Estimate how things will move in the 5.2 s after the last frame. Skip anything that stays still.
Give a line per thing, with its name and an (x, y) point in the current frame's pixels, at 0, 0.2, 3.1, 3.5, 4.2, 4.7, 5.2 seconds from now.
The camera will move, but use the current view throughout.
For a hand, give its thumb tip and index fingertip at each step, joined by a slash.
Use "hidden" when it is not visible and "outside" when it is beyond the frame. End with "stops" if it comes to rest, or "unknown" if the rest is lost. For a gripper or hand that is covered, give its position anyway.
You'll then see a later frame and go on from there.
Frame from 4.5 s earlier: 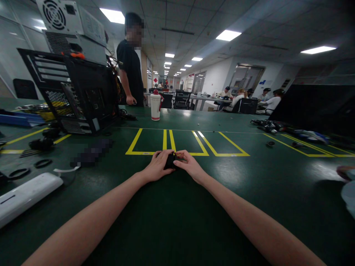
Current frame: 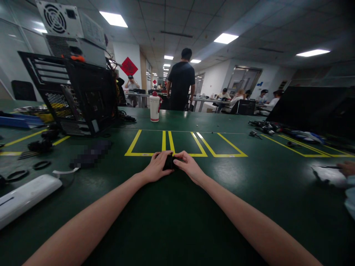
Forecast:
black cylindrical lens part: (169, 163) (169, 162) (86, 198) (170, 160) (171, 167) stops
left hand: (172, 170)/(174, 153) (172, 170)/(174, 153) (112, 198)/(118, 180) (174, 167)/(175, 157) (174, 176)/(175, 157) stops
right hand: (176, 162)/(176, 157) (175, 164)/(175, 156) (214, 204)/(207, 198) (175, 160)/(173, 158) (176, 166)/(174, 162) (173, 171)/(172, 162) (173, 168)/(171, 160)

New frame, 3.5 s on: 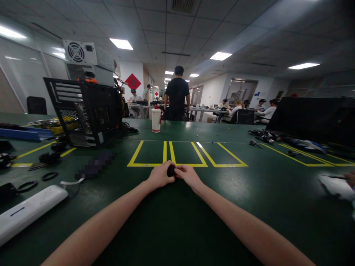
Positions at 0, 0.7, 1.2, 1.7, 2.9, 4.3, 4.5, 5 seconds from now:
black cylindrical lens part: (171, 171) (171, 177) stops
left hand: (174, 178)/(175, 167) (175, 186)/(175, 167) stops
right hand: (175, 171)/(174, 169) (176, 177)/(174, 173) (173, 181)/(172, 172) (173, 179)/(172, 170) (173, 178)/(172, 171) (173, 179)/(173, 171) (174, 176)/(172, 170) (174, 176)/(172, 170)

